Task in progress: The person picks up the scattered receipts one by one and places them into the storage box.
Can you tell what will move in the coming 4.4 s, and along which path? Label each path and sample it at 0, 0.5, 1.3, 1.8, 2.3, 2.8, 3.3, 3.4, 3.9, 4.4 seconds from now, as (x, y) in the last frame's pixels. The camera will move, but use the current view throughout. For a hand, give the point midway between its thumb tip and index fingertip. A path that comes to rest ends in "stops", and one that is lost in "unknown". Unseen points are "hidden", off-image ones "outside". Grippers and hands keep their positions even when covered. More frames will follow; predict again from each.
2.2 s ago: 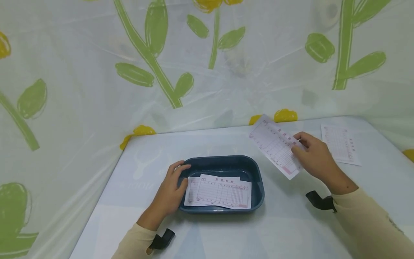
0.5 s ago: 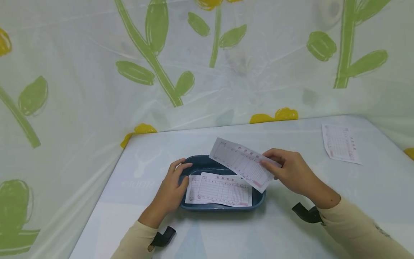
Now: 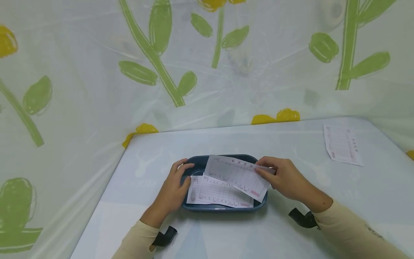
white printed paper receipt: (237, 176) (236, 178) (233, 184) (231, 189) stops
right hand: (255, 172) (252, 174) (249, 177) (247, 180) (246, 181) (246, 183) (247, 178) (250, 176) (274, 168) (301, 161)

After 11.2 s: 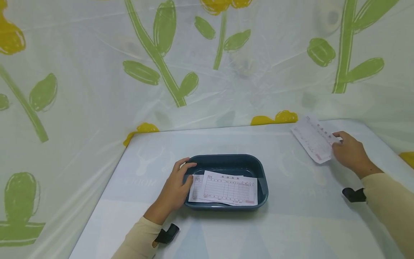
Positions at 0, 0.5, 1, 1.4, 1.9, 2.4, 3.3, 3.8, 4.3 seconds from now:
white printed paper receipt: (315, 140) (302, 139) (287, 141) (270, 149) (252, 161) (233, 170) (223, 180) (225, 185) hidden
right hand: (337, 140) (325, 138) (307, 139) (291, 145) (273, 154) (253, 162) (237, 172) (236, 177) unknown

